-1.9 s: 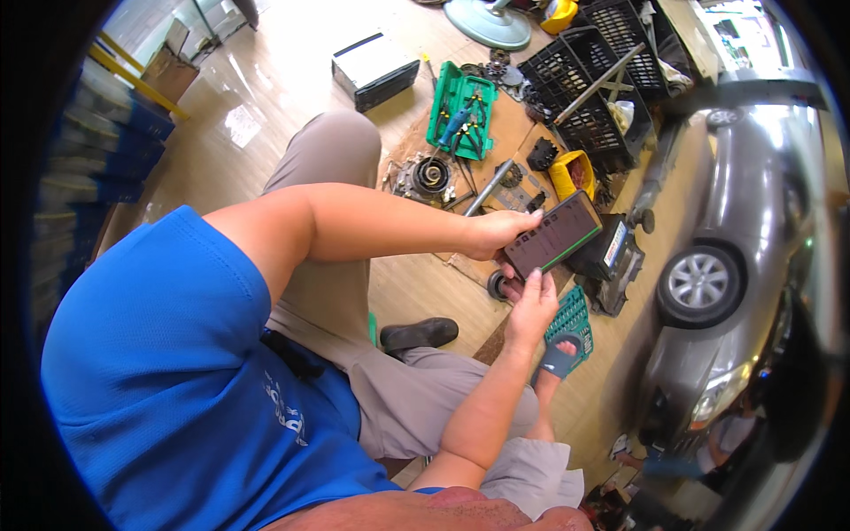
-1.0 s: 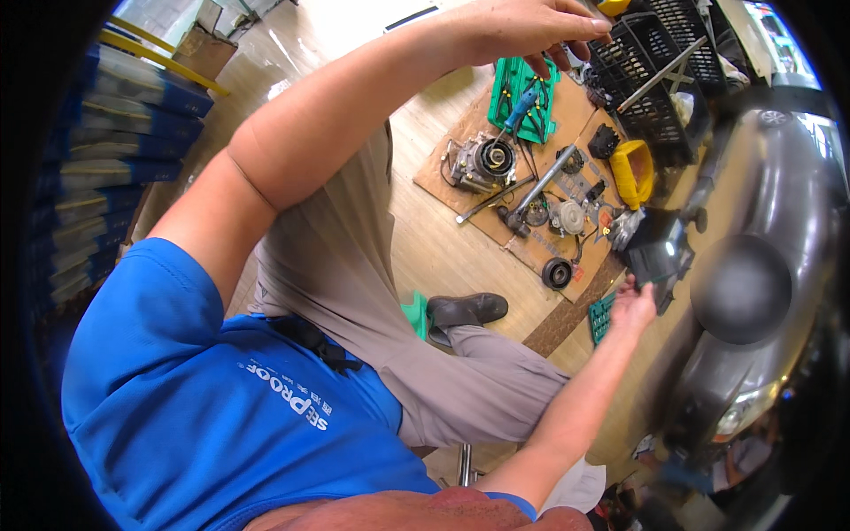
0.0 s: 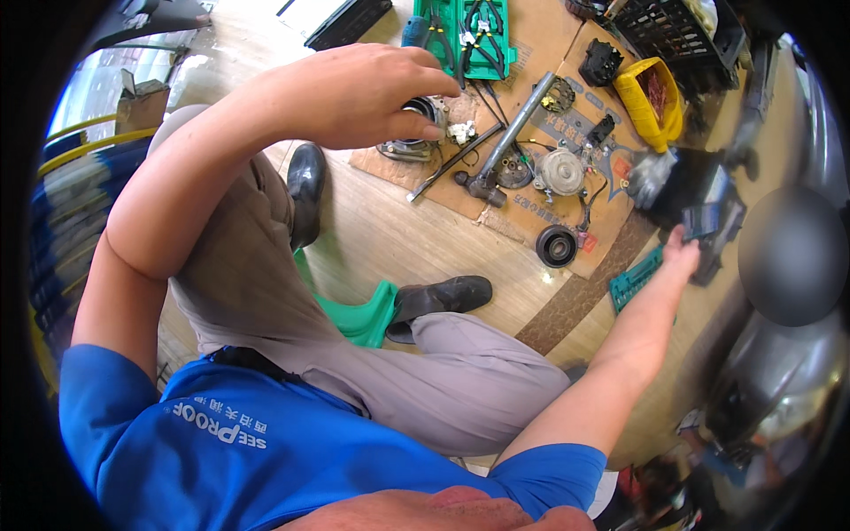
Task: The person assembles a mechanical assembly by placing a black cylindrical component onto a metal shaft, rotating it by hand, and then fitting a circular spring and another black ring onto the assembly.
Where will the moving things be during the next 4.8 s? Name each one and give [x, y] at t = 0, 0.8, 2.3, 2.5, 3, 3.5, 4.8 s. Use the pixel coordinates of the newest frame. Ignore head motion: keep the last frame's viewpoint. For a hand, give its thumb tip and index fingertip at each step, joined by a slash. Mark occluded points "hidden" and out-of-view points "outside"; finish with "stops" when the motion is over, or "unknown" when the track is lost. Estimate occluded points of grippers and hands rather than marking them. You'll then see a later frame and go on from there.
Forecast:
black smartphone: [701, 220] [704, 178] stops
blue-handled screwdriver: [414, 35] hidden [520, 209] [513, 247] [507, 211] stops
black cylindrical clutch pulley: [556, 246] [556, 246] [556, 246] [556, 246] [556, 246] [558, 239] [325, 402]
left hand: [423, 122]/[449, 87] [222, 127]/outside [390, 9]/outside [393, 50]/[406, 7] [414, 68]/[404, 32] [425, 98]/[429, 47] [422, 176]/[456, 146]
right hand: [696, 242]/[692, 234] [453, 98]/[469, 88] [537, 180]/[547, 187] [536, 221]/[535, 235] [546, 216]/[560, 236] [551, 223]/[580, 255] [604, 367]/[517, 227]

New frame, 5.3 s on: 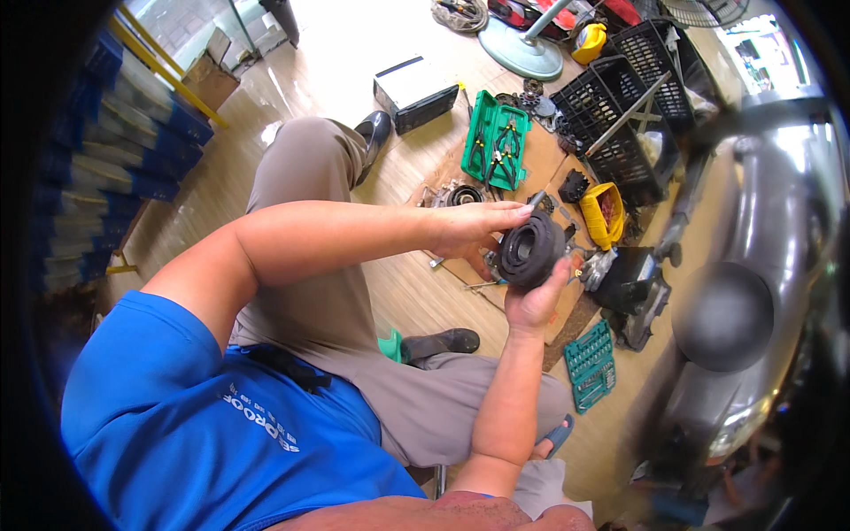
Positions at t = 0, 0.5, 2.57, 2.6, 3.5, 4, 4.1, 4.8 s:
black cylindrical clutch pulley: [530, 252] [505, 215] [501, 218] [500, 217] [474, 196] [485, 207] stops
left hand: [528, 211]/[533, 215] [500, 165]/[531, 202] [501, 172]/[525, 186] [501, 174]/[525, 187] [464, 215]/[478, 168] [473, 224]/[490, 185] stops
right hand: [572, 258]/[544, 225] [550, 248]/[562, 237] [487, 240]/[520, 219] [485, 240]/[520, 218] [579, 253]/[593, 246] [575, 258]/[589, 251] [572, 253]/[588, 245] [561, 252]/[576, 242]

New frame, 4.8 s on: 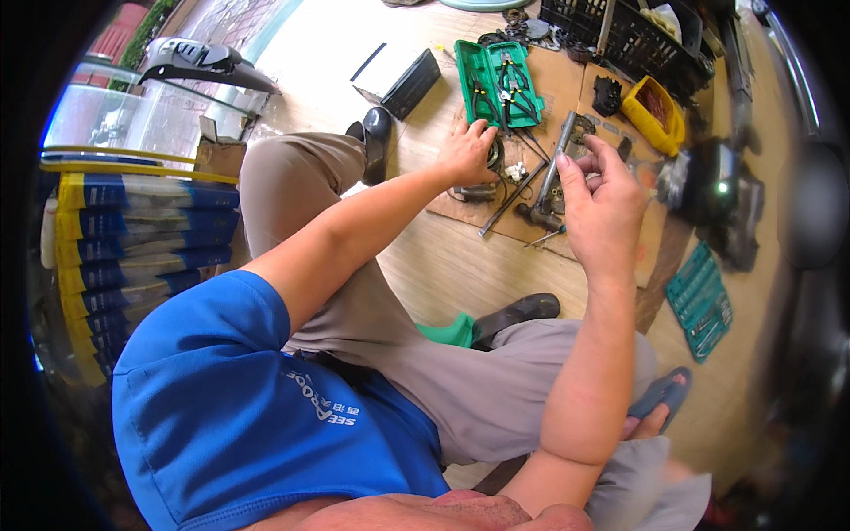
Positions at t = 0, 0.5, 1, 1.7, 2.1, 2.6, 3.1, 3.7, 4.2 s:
black cylindrical clutch pulley: [491, 151] [493, 151] [504, 164] [489, 162] stops
left hand: [492, 178]/[494, 127] [502, 180]/[478, 133] [475, 131]/[473, 132] [471, 139]/[476, 137] [474, 137]/[479, 139] [472, 138]/[480, 140] [475, 139]/[482, 143] [477, 138]/[484, 142] [479, 134]/[485, 136]
right hand: [562, 162]/[584, 143] [497, 180]/[523, 164] [529, 165]/[530, 173] [510, 157]/[503, 164] [509, 161]/[503, 170] [506, 160]/[500, 166] [505, 160]/[498, 165] [505, 162]/[498, 168] [509, 164]/[502, 172]

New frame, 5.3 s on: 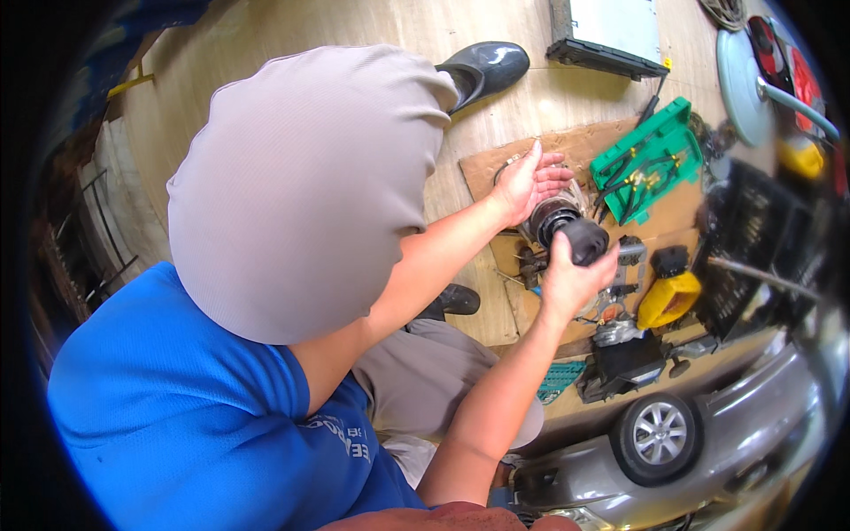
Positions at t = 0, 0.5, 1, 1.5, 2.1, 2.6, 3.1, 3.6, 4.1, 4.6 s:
black cylindrical clutch pulley: [582, 243] [590, 285] [585, 279] [579, 252] [571, 237] [566, 226] [564, 231] [568, 232] [565, 230] [592, 277]
left hand: [533, 139]/[563, 157] [531, 140]/[557, 156] [531, 141]/[556, 156] [531, 142]/[556, 157] [531, 142]/[555, 158] [547, 148]/[567, 162] [569, 161]/[573, 188] [585, 189]/[574, 193] [565, 154]/[565, 160] [573, 152]/[577, 155]
right hand: [559, 235]/[620, 245] [621, 309]/[610, 266] [612, 304]/[605, 264] [560, 245]/[611, 249] [541, 231]/[604, 236] [531, 219]/[604, 231] [528, 235]/[606, 233] [533, 235]/[606, 234] [537, 236]/[605, 230] [615, 311]/[612, 265]

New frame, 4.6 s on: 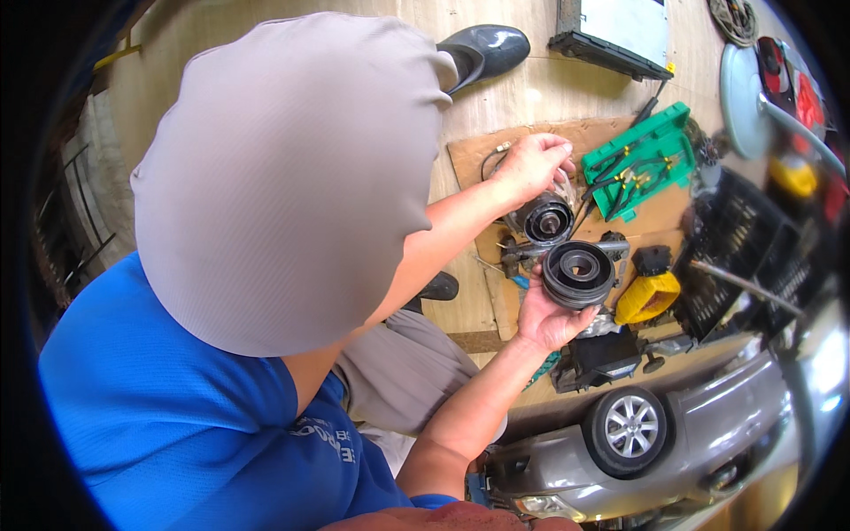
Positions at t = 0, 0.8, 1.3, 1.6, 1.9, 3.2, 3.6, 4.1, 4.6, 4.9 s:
black cylindrical clutch pulley: [578, 273] [577, 279] [572, 271] [569, 268] [565, 252] [553, 224] stops
left hand: [569, 146]/[571, 149] [564, 147]/[568, 151] [561, 147]/[565, 149] [561, 148]/[565, 149] [559, 151]/[561, 153] [578, 185]/[563, 183] [579, 203]/[563, 193] [554, 217]/[560, 199] [552, 205]/[558, 188] [551, 202]/[560, 183]
right hand: [599, 310]/[598, 262] [596, 318]/[595, 267] [590, 306]/[591, 261] [584, 295]/[586, 259] [545, 251]/[591, 255] [512, 226]/[594, 227] [517, 215]/[595, 236] [518, 227]/[589, 244] stops

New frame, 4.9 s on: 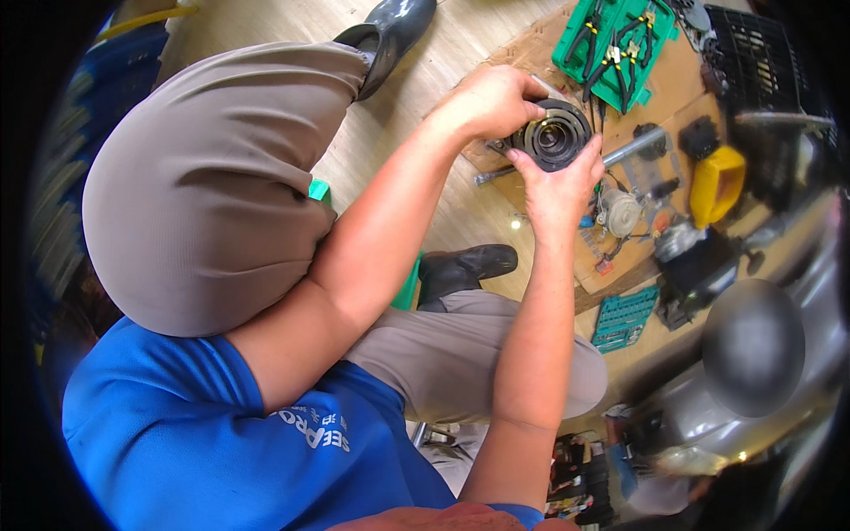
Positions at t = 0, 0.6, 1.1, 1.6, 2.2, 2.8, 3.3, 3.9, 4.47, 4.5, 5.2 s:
left hand: [537, 115]/[538, 93] [533, 108]/[541, 94] [531, 109]/[540, 96] [542, 112]/[547, 98] [545, 114]/[551, 99] [548, 107]/[556, 96] [556, 110]/[562, 100] [558, 106]/[563, 99] [556, 115]/[563, 102] stops
right hand: [511, 155]/[601, 141] [508, 146]/[586, 146] [509, 145]/[585, 144] [510, 144]/[584, 146] [509, 136]/[582, 148] [511, 126]/[577, 149] [523, 153]/[577, 147] [519, 143]/[567, 148] [515, 142]/[571, 151] [515, 142]/[571, 151] [528, 154]/[563, 141]

